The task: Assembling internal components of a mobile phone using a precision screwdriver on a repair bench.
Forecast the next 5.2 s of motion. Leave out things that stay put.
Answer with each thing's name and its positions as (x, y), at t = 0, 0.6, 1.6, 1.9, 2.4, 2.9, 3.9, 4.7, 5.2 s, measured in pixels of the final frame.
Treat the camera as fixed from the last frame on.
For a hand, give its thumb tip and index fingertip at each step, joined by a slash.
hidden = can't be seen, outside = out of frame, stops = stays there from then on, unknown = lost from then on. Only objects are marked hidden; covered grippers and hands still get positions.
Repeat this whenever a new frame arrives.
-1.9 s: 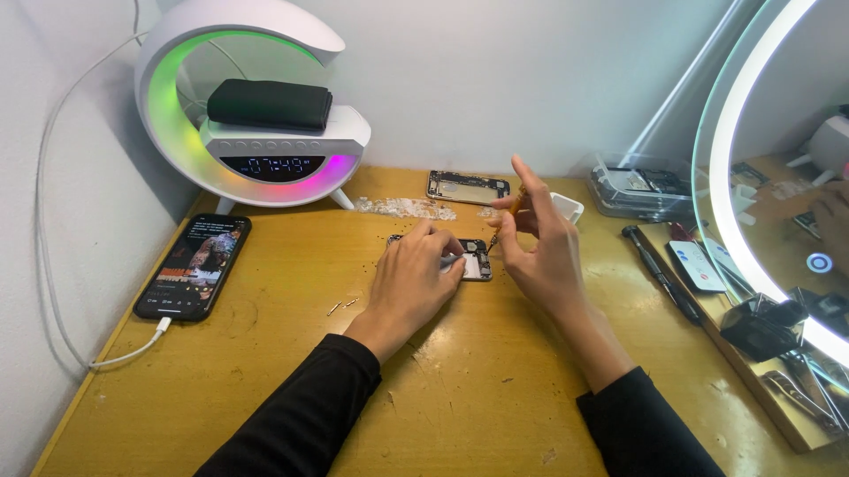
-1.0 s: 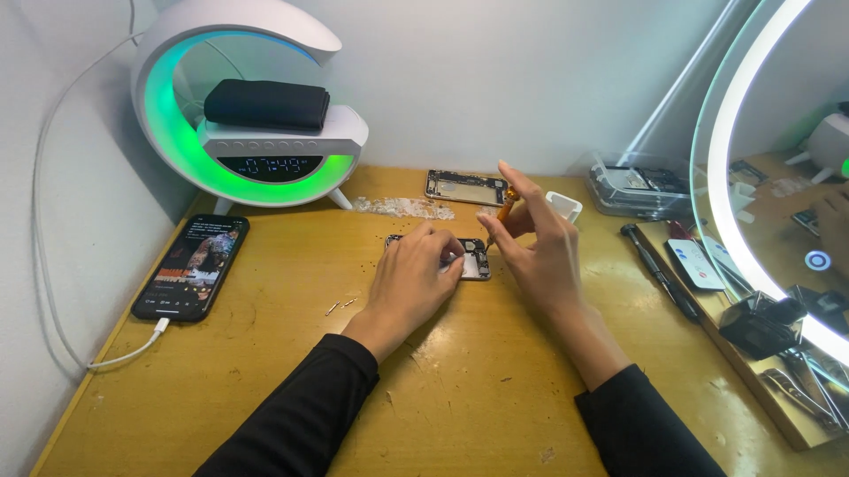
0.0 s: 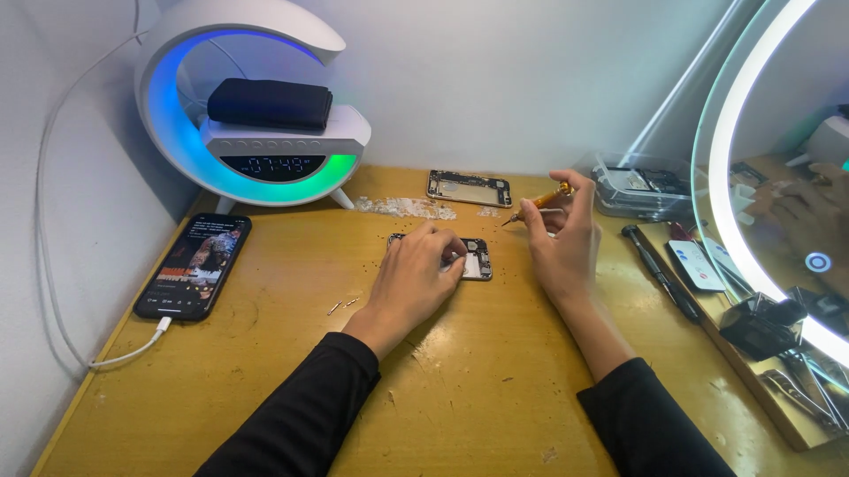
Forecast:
orange precision screwdriver: (537, 204) (535, 204) (513, 215) (513, 216) (499, 213) (523, 204) (526, 211) (517, 217) (517, 217)
right hand: (527, 203)/(553, 171) (520, 203)/(546, 177) (494, 220)/(513, 174) (494, 220)/(512, 172) (488, 221)/(504, 161) (512, 207)/(537, 158) (515, 207)/(542, 171) (504, 217)/(522, 171) (502, 217)/(521, 171)

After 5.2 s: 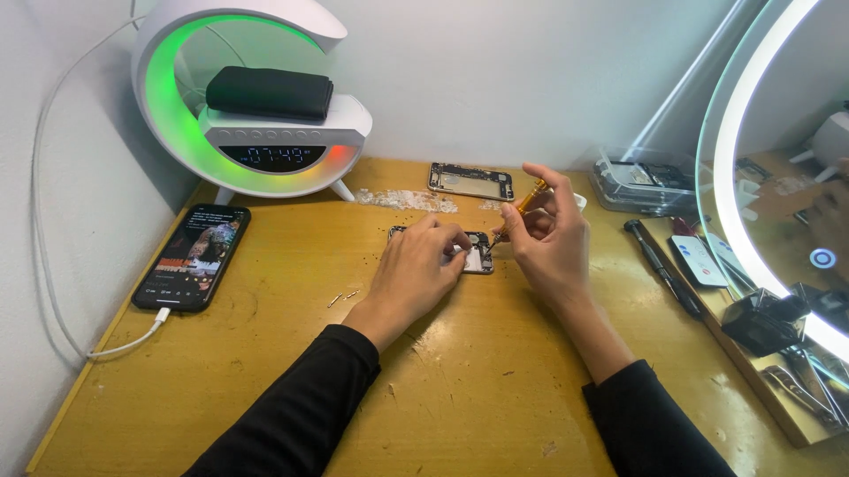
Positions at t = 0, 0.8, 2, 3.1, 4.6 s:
orange precision screwdriver: (520, 211) (508, 213) (501, 215) (493, 204) (521, 201)
right hand: (506, 211)/(525, 164) (493, 218)/(506, 166) (485, 218)/(499, 162) (484, 219)/(480, 161) (505, 201)/(526, 176)

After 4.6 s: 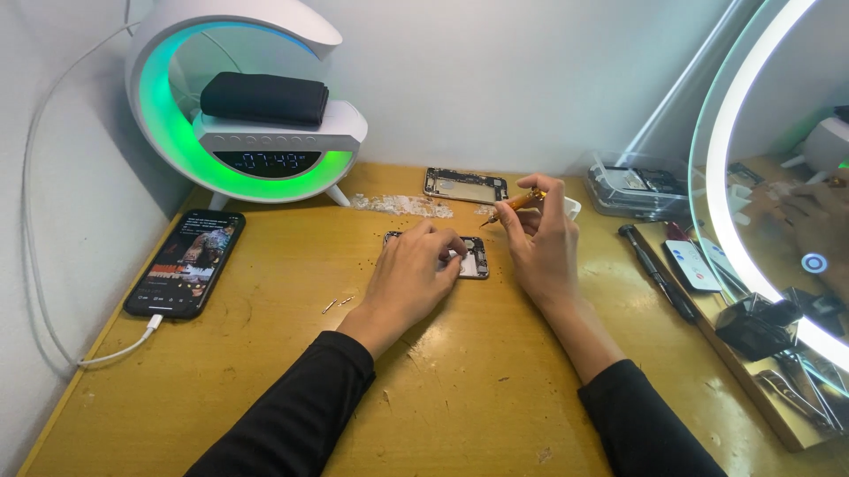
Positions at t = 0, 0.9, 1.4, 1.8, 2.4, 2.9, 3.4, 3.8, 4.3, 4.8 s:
orange precision screwdriver: (516, 207) (513, 210) (511, 212) (510, 213) (509, 215) (509, 216) (506, 216) (509, 215) (509, 216) (507, 222)
right hand: (500, 207)/(521, 182) (497, 207)/(529, 175) (491, 210)/(522, 176) (491, 212)/(521, 177) (489, 214)/(518, 177) (491, 215)/(518, 177) (486, 216)/(514, 177) (485, 218)/(515, 179) (488, 216)/(518, 178) (492, 218)/(506, 172)

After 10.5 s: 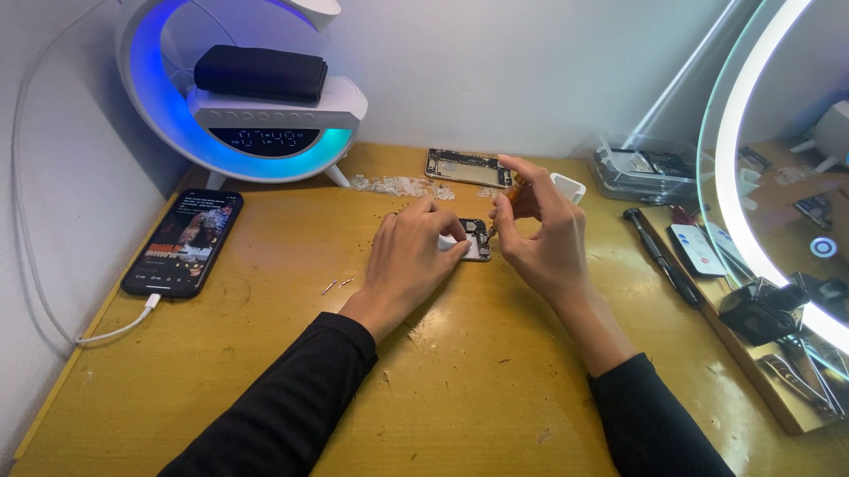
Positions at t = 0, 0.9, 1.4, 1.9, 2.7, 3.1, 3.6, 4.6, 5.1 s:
orange precision screwdriver: (507, 204) (512, 198) (519, 193) (523, 190) (526, 189) (525, 190) (528, 190) (506, 204) (506, 204)
left hand: (462, 247)/(457, 242) (464, 248)/(466, 242) (471, 241)/(470, 236) (475, 232)/(475, 223) (475, 233)/(474, 224) (474, 233)/(474, 226) (467, 235)/(469, 228) (468, 244)/(464, 239) (465, 245)/(463, 241)
right hand: (497, 204)/(500, 154) (506, 191)/(524, 147) (516, 181)/(536, 144) (525, 174)/(547, 143) (526, 173)/(549, 142) (529, 173)/(549, 140) (529, 175)/(556, 139) (495, 198)/(506, 154) (495, 196)/(506, 154)

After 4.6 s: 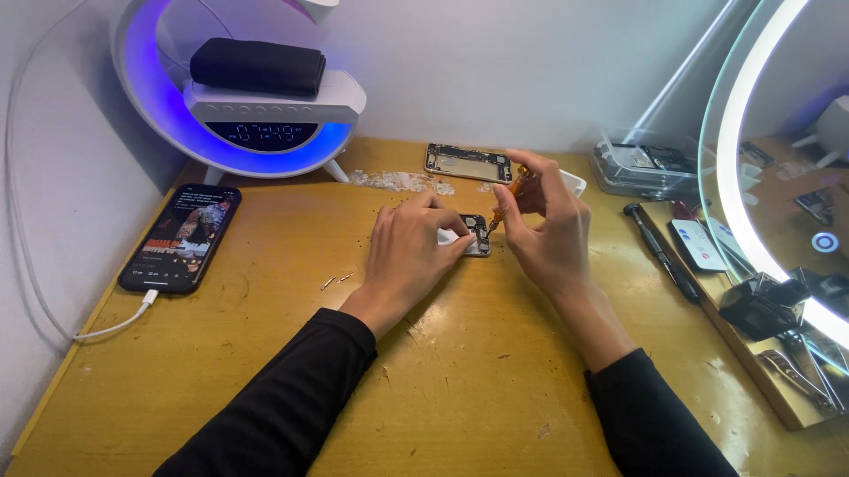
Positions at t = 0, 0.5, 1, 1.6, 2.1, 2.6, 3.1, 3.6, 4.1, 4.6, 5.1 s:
right hand: (495, 193)/(507, 149) (496, 191)/(507, 149) (501, 193)/(503, 144) (485, 199)/(496, 156) (493, 196)/(504, 141) (487, 202)/(512, 143) (487, 199)/(525, 137) stops

